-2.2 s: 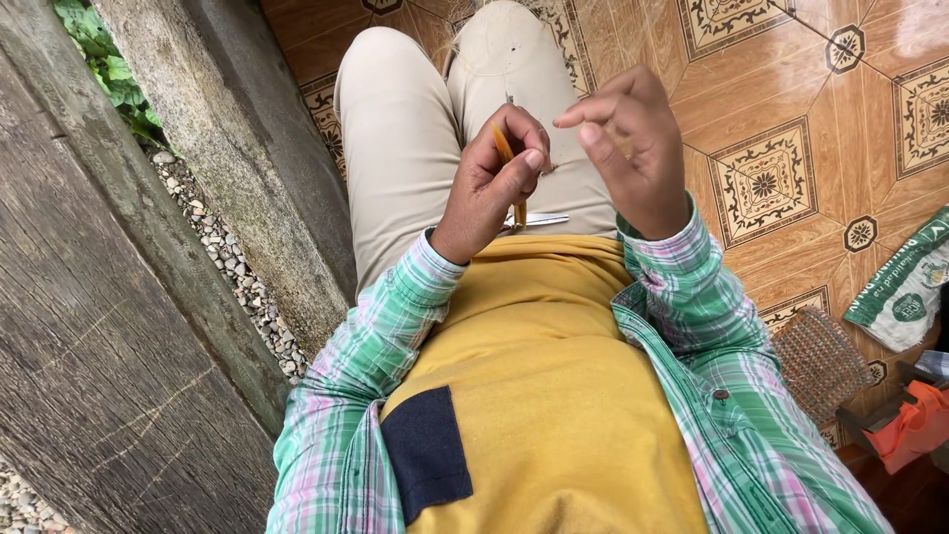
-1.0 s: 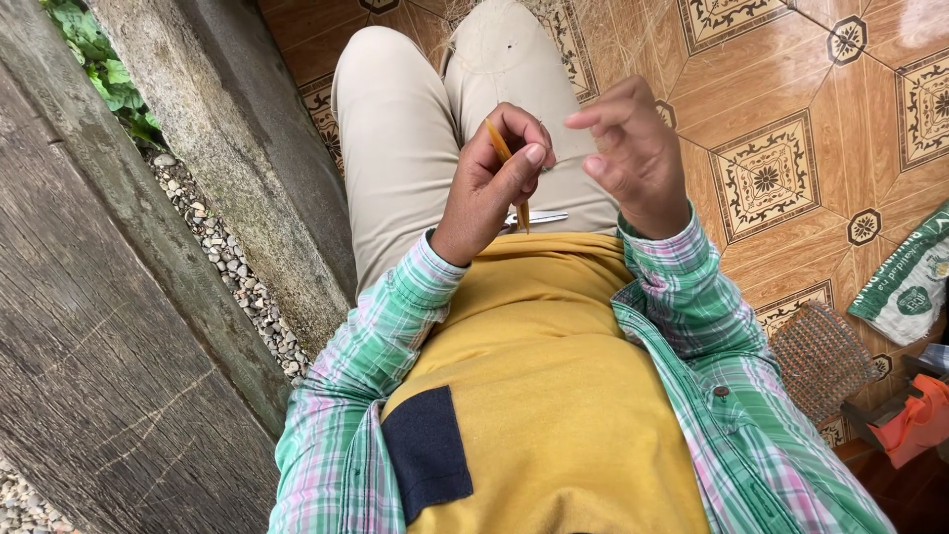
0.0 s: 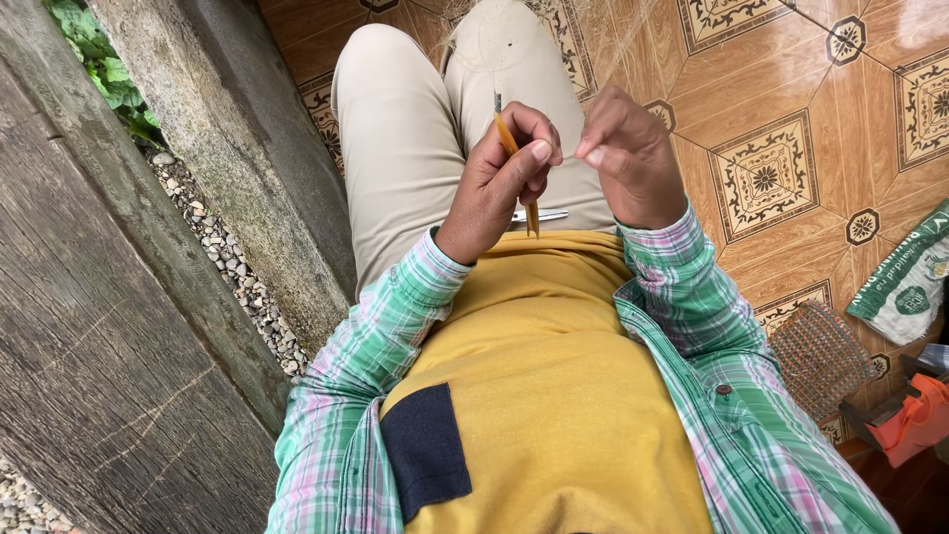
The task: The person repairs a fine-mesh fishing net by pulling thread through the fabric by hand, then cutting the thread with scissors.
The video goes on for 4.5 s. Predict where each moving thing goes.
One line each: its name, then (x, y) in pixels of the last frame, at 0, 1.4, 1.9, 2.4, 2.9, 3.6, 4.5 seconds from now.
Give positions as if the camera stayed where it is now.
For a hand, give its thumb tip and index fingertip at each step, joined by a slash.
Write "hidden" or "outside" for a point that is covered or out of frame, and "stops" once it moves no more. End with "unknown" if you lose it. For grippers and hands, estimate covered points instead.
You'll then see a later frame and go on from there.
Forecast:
fine-mesh fishing net: (620, 42) (617, 34) (613, 29) (610, 13) outside outside (616, 18)
right hand: (587, 152)/(589, 153) (581, 145)/(575, 158) (596, 126)/(580, 158) (577, 139)/(581, 142) (570, 147)/(579, 147) (575, 140)/(581, 114) (592, 105)/(590, 112)

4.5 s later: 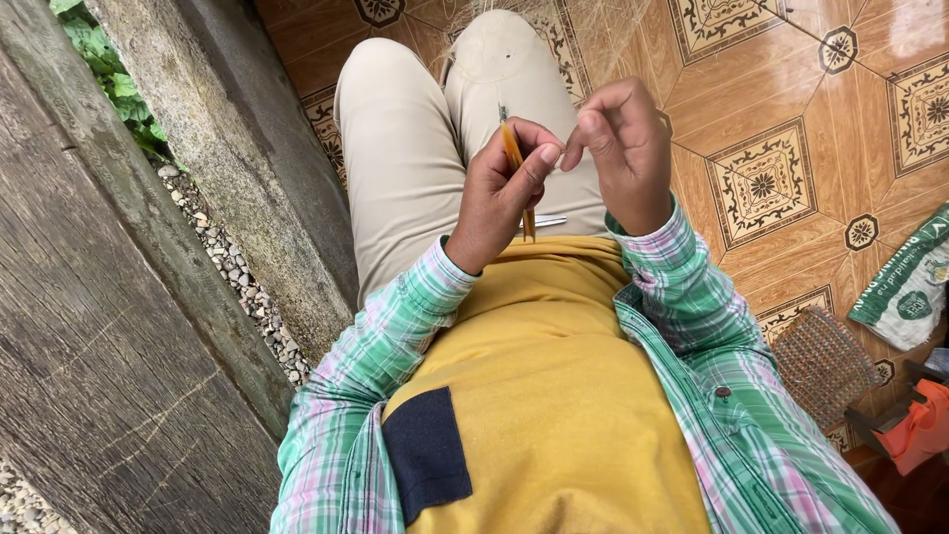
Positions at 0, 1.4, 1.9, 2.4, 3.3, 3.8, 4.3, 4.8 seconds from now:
orange netting needle: (519, 172) (514, 171) (498, 161) (499, 159) (503, 137) (541, 176) (588, 247) (608, 266)
left hand: (551, 150)/(551, 157) (538, 137)/(549, 141) (518, 126)/(524, 125) (516, 121)/(522, 122) (529, 127)/(546, 112) (569, 190)/(548, 153) (605, 240)/(593, 234) (625, 254)/(620, 243)
right hand: (586, 112)/(586, 119) (622, 101)/(613, 103) (572, 129)/(592, 114) (561, 142)/(557, 122) (590, 126)/(583, 129) (611, 120)/(604, 121) stops

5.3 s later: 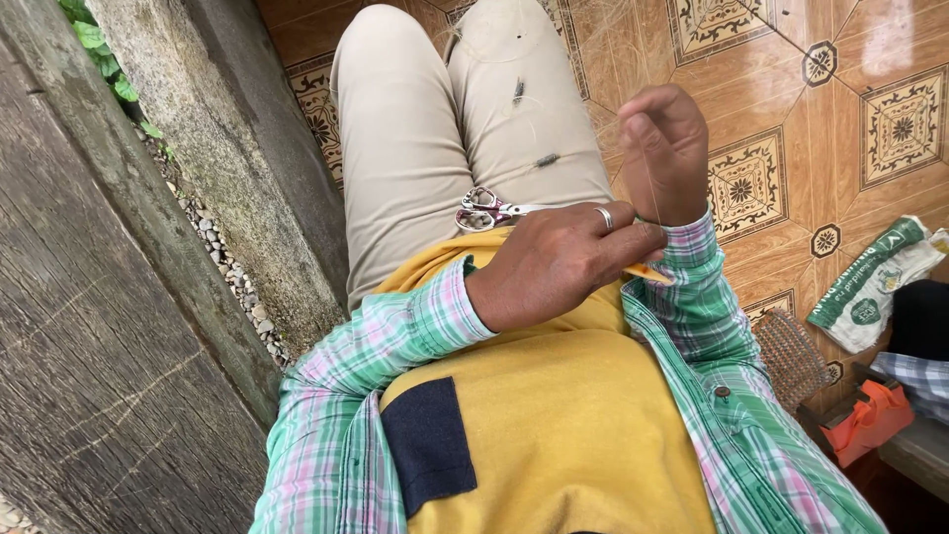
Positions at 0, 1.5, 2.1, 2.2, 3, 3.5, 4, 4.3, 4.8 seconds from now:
orange netting needle: (630, 267) (589, 234) (563, 157) (567, 157) (543, 132) (550, 138) (550, 138) (547, 148) (568, 234)
fine-mesh fishing net: (611, 27) (606, 28) (613, 16) (614, 16) (624, 22) (622, 21) (622, 19) (610, 7) outside
left hand: (642, 254)/(657, 240) (618, 232)/(620, 232) (587, 152)/(610, 113) (594, 156)/(614, 114) (581, 140)/(572, 146) (579, 137)/(572, 138) (577, 136)/(569, 136) (587, 153)/(576, 102) (576, 235)/(573, 208)
right hand: (632, 115)/(632, 114) (614, 125)/(614, 129) (616, 145)/(618, 150) (615, 147)/(612, 149) (613, 140)/(610, 138) (613, 140)/(614, 143) (613, 139)/(613, 139) (630, 129)/(629, 133) (648, 118)/(643, 122)

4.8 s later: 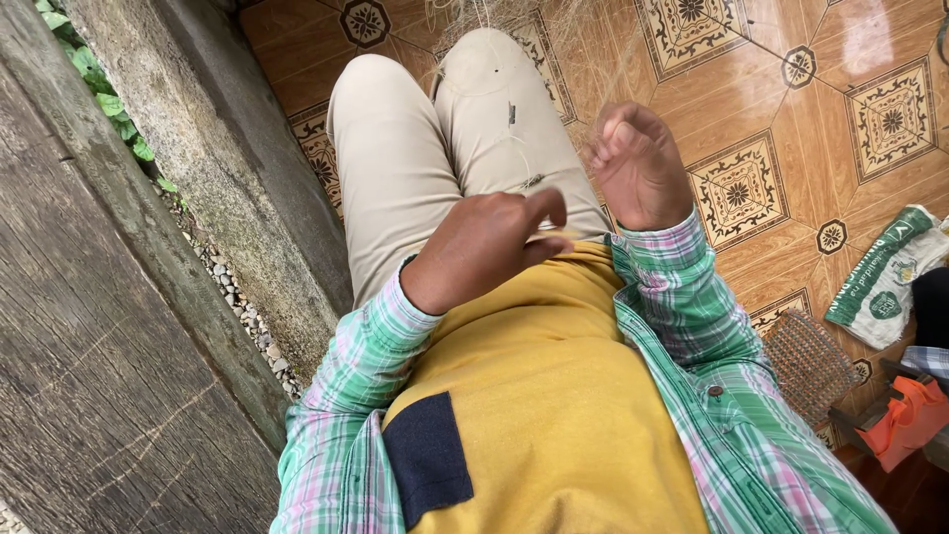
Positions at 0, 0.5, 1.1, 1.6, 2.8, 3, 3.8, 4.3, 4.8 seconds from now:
orange netting needle: (552, 245) (529, 188) (539, 184) (546, 192) (537, 190) (543, 192) (499, 146) (507, 142) (569, 142)
fine-mesh fishing net: (571, 27) (580, 31) (570, 36) (567, 36) (563, 37) (565, 34) (490, 3) outside outside
left hand: (558, 245)/(554, 220) (579, 195)/(579, 160) (587, 192)/(575, 174) (583, 188)/(576, 184) (577, 182)/(575, 171) (584, 187)/(580, 175) (520, 159)/(510, 92) (505, 158)/(509, 116) (551, 154)/(572, 112)
right hand: (616, 132)/(612, 136) (612, 140)/(604, 142) (589, 154)/(588, 163) (590, 154)/(585, 160) (595, 153)/(593, 159) (597, 154)/(594, 157) (604, 145)/(603, 150) (593, 134)/(590, 132) (587, 138)/(583, 141)

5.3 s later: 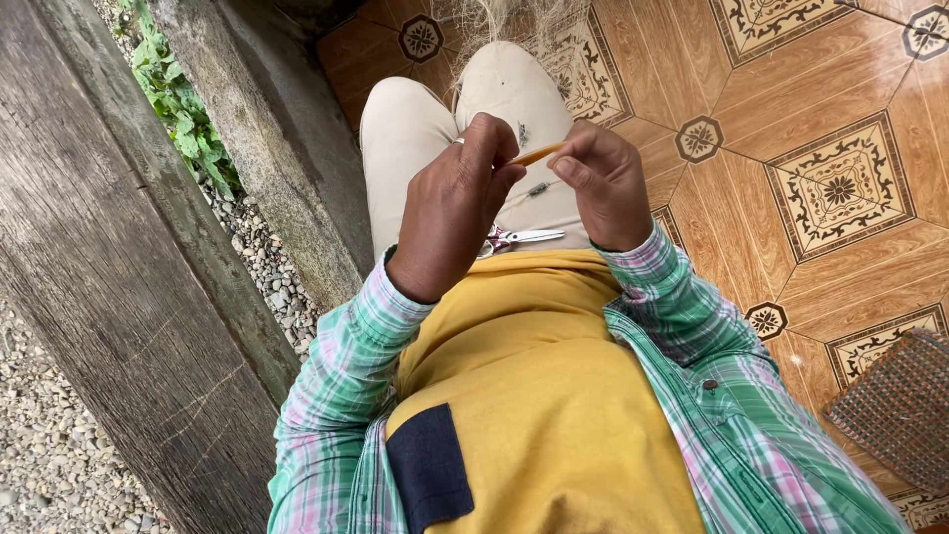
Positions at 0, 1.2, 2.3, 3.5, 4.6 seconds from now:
orange netting needle: (531, 157) (605, 251) (534, 182) (532, 199) (423, 216)
fine-mesh fishing net: (519, 21) (512, 42) (534, 58) (507, 30) (515, 32)
left hand: (522, 170)/(505, 152) (651, 349)/(657, 358) (504, 197)/(529, 172) (523, 199)/(543, 183) (466, 215)/(474, 234)
right hand: (556, 160)/(557, 161) (561, 144)/(564, 143) (573, 135)/(576, 143) (539, 158)/(541, 160) (543, 150)/(544, 152)

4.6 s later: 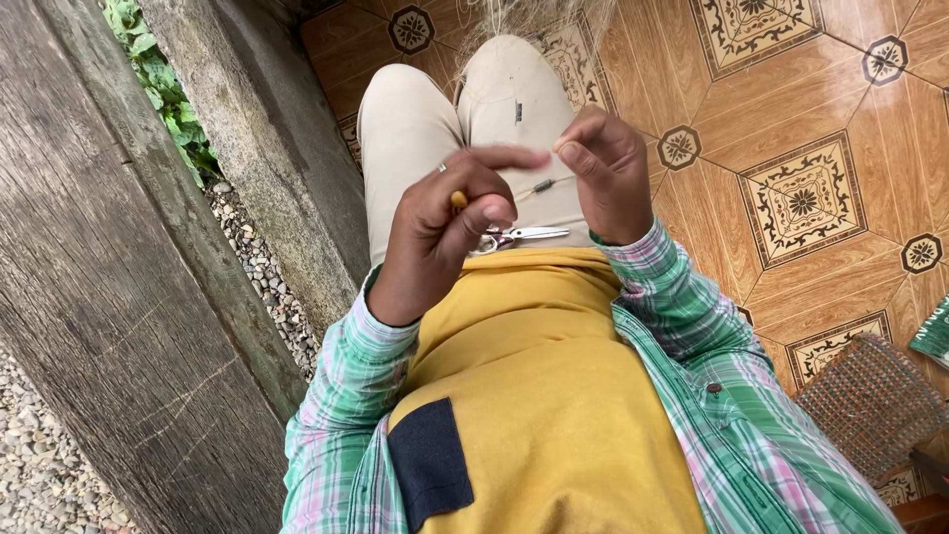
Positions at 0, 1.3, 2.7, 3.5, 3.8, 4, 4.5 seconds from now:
orange netting needle: (460, 200) (521, 219) (508, 220) (563, 249) (550, 217) (516, 188) (493, 163)
fine-mesh fishing net: (541, 21) (541, 36) (565, 46) (542, 3) outside outside outside
left hand: (509, 200)/(509, 222) (530, 221)/(514, 230) (528, 222)/(513, 240) (571, 240)/(557, 247) (559, 210)/(545, 223) (535, 177)/(535, 175) (523, 137)/(541, 117)
right hand: (561, 144)/(561, 146) (544, 199)/(542, 197) (570, 201)/(567, 204) (557, 176)/(558, 176) (584, 151)/(584, 151) (590, 153)/(590, 152) (563, 172)/(565, 168)

